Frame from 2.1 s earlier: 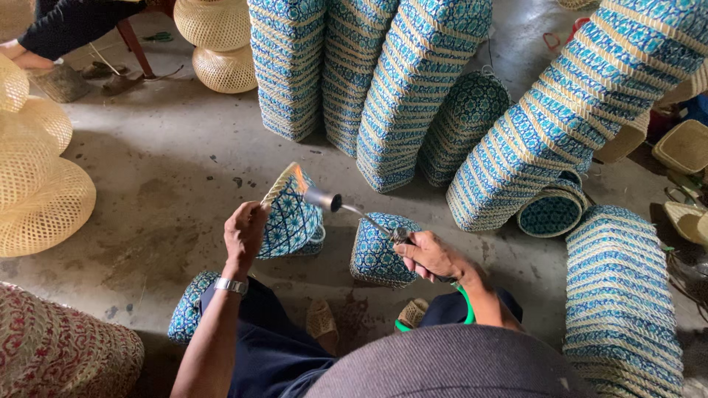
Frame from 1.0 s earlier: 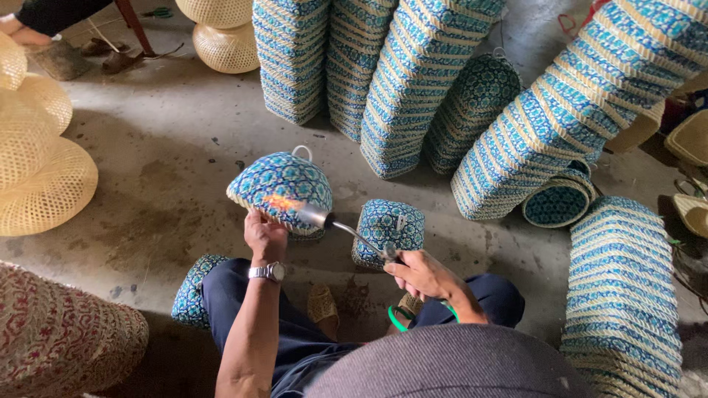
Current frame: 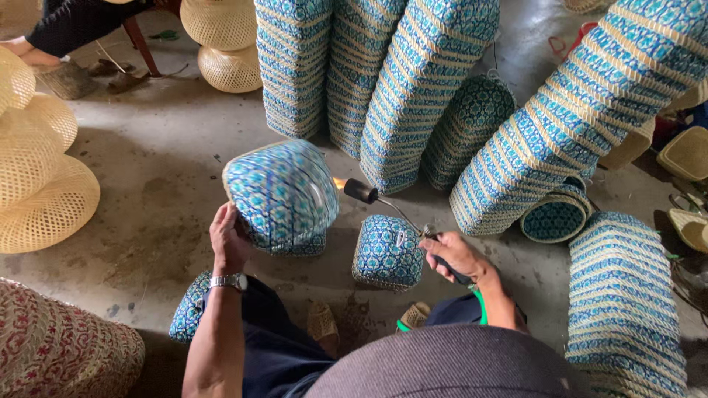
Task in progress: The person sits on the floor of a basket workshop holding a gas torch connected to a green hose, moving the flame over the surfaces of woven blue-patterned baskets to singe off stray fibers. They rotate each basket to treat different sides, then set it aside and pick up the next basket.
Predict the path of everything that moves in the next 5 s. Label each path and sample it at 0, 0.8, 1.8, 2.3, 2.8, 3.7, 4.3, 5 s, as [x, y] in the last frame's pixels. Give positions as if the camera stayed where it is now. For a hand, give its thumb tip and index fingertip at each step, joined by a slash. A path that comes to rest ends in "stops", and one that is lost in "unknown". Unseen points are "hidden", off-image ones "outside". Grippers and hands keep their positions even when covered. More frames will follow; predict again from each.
gas torch with green hose: [407, 220] [395, 193] [393, 208] [377, 212] [384, 217] [389, 201] [396, 206] [391, 213]
blue woven basket with loop: [281, 196] [174, 233] [199, 308] [196, 304] [200, 305] [204, 291] stops
blue woven basket with loop: [306, 243] [306, 243] [306, 243] [306, 243] [306, 243] [306, 243] [308, 189] [315, 154]
left hand: [229, 203]/[239, 197] [128, 268]/[136, 257] [153, 331]/[165, 313] [238, 298]/[197, 281] [221, 294]/[190, 278] [289, 228]/[287, 212] [300, 220]/[301, 212] [269, 178]/[269, 176]
right hand: [424, 243]/[432, 262] [409, 224]/[414, 238] [411, 241]/[410, 239] [394, 243]/[393, 242] [401, 249]/[400, 249] [399, 222]/[402, 236] [407, 235]/[405, 239] [407, 240]/[413, 256]

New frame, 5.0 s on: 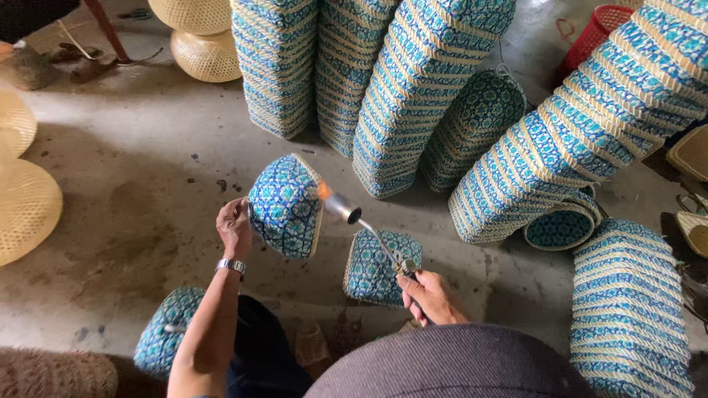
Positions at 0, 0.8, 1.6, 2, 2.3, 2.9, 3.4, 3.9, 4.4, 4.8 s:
gas torch with green hose: [384, 244] [392, 277] [401, 266] [390, 265] [398, 256] [362, 275] [399, 277] [400, 287] [385, 305] [384, 305]
blue woven basket with loop: [285, 207] [264, 235] [265, 255] [273, 259] [276, 256] [291, 247] [276, 239] [267, 229] stops
left hand: [245, 198]/[246, 195] [221, 210]/[230, 206] [228, 226]/[238, 221] [238, 236]/[246, 225] [240, 239]/[248, 232] [254, 239]/[261, 233] [240, 238]/[247, 233] [223, 233]/[233, 227] [212, 232]/[216, 217] [211, 229]/[216, 217]
right hand: [402, 278]/[408, 296] [420, 315]/[429, 327] [427, 301]/[440, 316] [414, 300]/[424, 314] [422, 292]/[431, 304] [394, 310]/[403, 316] [421, 309]/[436, 327] [422, 319]/[436, 334] [409, 331]/[426, 350] [409, 332]/[427, 353]

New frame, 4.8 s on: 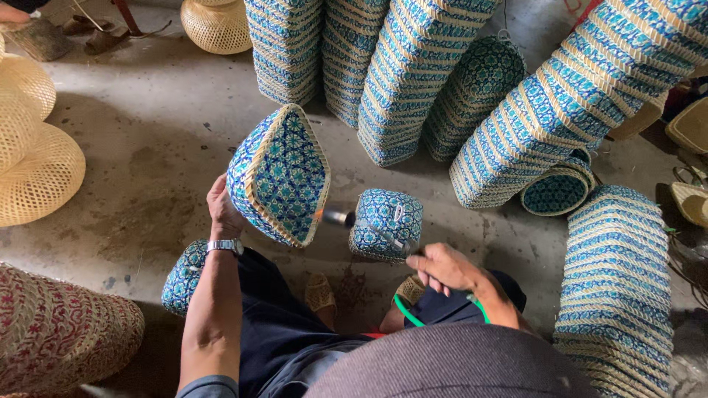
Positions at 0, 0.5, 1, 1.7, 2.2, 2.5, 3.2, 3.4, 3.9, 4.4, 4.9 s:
gas torch with green hose: [389, 239] [388, 202] [400, 191] [413, 191] [390, 206] [384, 208] [385, 204] [390, 204] [385, 223] [383, 213] [388, 202]
blue woven basket with loop: [279, 177] [309, 205] [332, 214] [341, 228] [314, 205] [309, 198] [301, 185] [296, 183] [291, 178] [301, 173] [312, 170]
left hand: [233, 170]/[237, 160] [273, 207]/[289, 200] [296, 226]/[312, 216] [306, 251]/[310, 239] [287, 234]/[279, 217] [289, 233]/[281, 216] [285, 221]/[278, 207] [281, 222]/[273, 211] [287, 216]/[279, 209] [295, 212]/[285, 199] [298, 212]/[287, 198]
right hand: [411, 260]/[427, 279] [408, 234]/[405, 237] [384, 227]/[397, 229] [424, 217]/[425, 236] [405, 232]/[412, 253] [399, 234]/[405, 255] [398, 230]/[404, 251] [403, 228]/[408, 247] [396, 244]/[406, 262] [393, 239]/[403, 251] [392, 227]/[403, 237]

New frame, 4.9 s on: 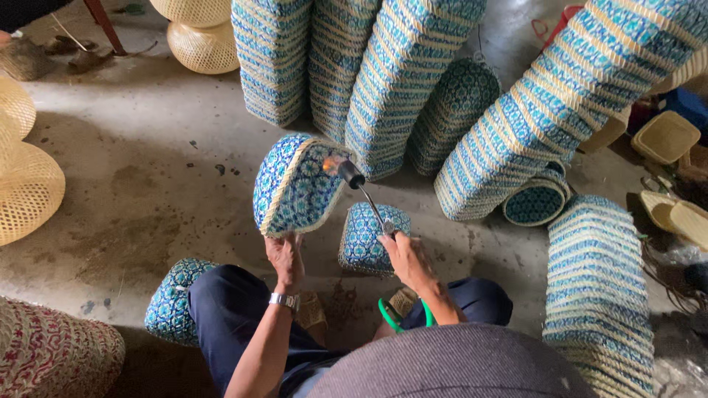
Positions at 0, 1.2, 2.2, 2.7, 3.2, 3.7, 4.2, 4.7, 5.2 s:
gas torch with green hose: [377, 214] [352, 242] [361, 217] [334, 231] [359, 224] [355, 223] [345, 242] [343, 208] [391, 197]
blue woven basket with loop: [301, 185] [332, 207] [327, 209] [316, 207] [293, 199] [294, 195] [299, 187] [318, 192] [298, 197]
left hand: [288, 226]/[276, 212] [307, 237]/[306, 240] [311, 248]/[313, 244] [303, 244]/[303, 244] [286, 238]/[287, 233] [286, 236]/[285, 230] [280, 222]/[285, 224] [295, 232]/[297, 226] [266, 230]/[271, 237]
right hand: [381, 239]/[393, 248] [374, 263]/[382, 283] [370, 241]/[370, 258] [339, 248]/[345, 270] [364, 247]/[365, 267] [360, 245]/[363, 263] [354, 257]/[365, 280] [353, 229]/[359, 251] [388, 238]/[399, 245]

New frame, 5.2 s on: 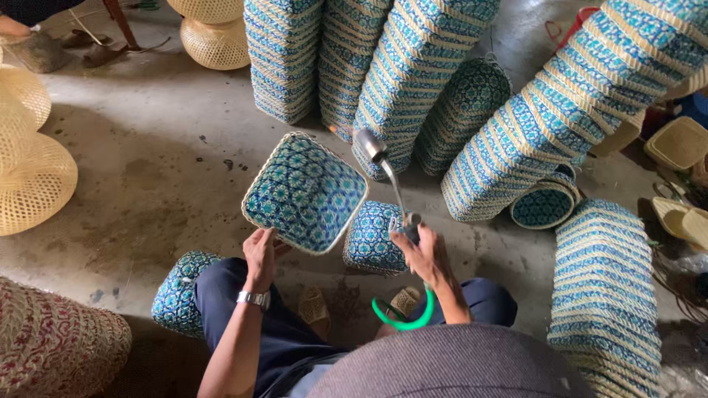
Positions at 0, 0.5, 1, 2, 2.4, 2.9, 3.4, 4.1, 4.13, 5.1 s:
gas torch with green hose: [398, 196] [389, 198] [390, 205] [390, 227] [398, 228] [402, 222] [399, 222] [395, 231] [396, 231] [392, 225]
blue woven basket with loop: [305, 193] [324, 229] [279, 204] [270, 219] [262, 214] [255, 205] [260, 195] [260, 190] [259, 189] [259, 178]
left hand: [273, 225]/[278, 232] [293, 245]/[264, 224] [277, 223]/[276, 212] [229, 204]/[226, 209] [204, 193]/[207, 195] [193, 204]/[216, 191] [210, 210]/[228, 198] [217, 210]/[238, 199] [218, 209]/[239, 198] [205, 200]/[225, 193]
right hand: [394, 236]/[405, 244] [377, 225]/[389, 232] [403, 236]/[411, 256] [412, 249]/[427, 265] [424, 250]/[432, 265] [427, 248]/[425, 257] [418, 249]/[432, 265] [418, 256]/[428, 269] [418, 255]/[428, 270] [407, 252]/[416, 268]

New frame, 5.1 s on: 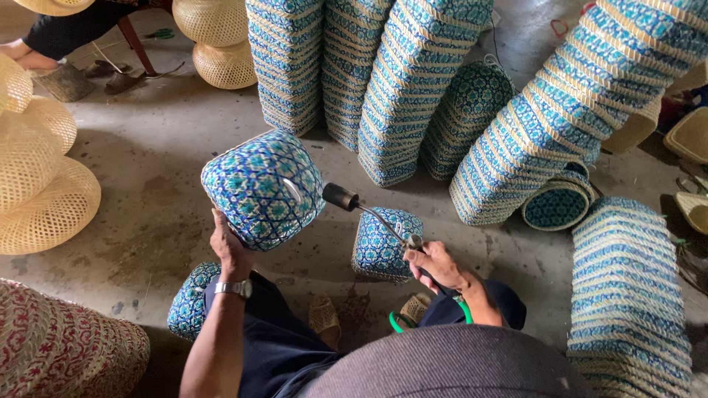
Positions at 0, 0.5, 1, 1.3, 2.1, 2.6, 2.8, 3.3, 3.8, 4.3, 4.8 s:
gas torch with green hose: [392, 229] [391, 223] [381, 221] [377, 219] [367, 228] [368, 236] [368, 238] [373, 234] [368, 240] [389, 222] [399, 226]
blue woven basket with loop: [263, 189] [268, 201] [275, 217] [288, 215] [276, 214] [276, 204] [269, 202] [264, 192] [267, 189] [264, 179] [267, 180]
left hand: [212, 211]/[232, 204] [215, 205]/[226, 219] [239, 216]/[237, 222] [253, 227]/[260, 221] [290, 233]/[287, 217] [282, 223]/[280, 213] [273, 222]/[272, 213] [249, 217]/[247, 210] [243, 223]/[245, 209] [231, 213]/[236, 197] [222, 210]/[230, 193]
right hand: [408, 254]/[417, 270] [407, 245]/[419, 263] [403, 240]/[416, 253] [395, 239]/[408, 252] [384, 249]/[399, 257] [386, 256]/[402, 267] [387, 260]/[399, 268] [389, 256]/[405, 270] [390, 261]/[400, 273] [407, 250]/[419, 269] [414, 246]/[423, 264]

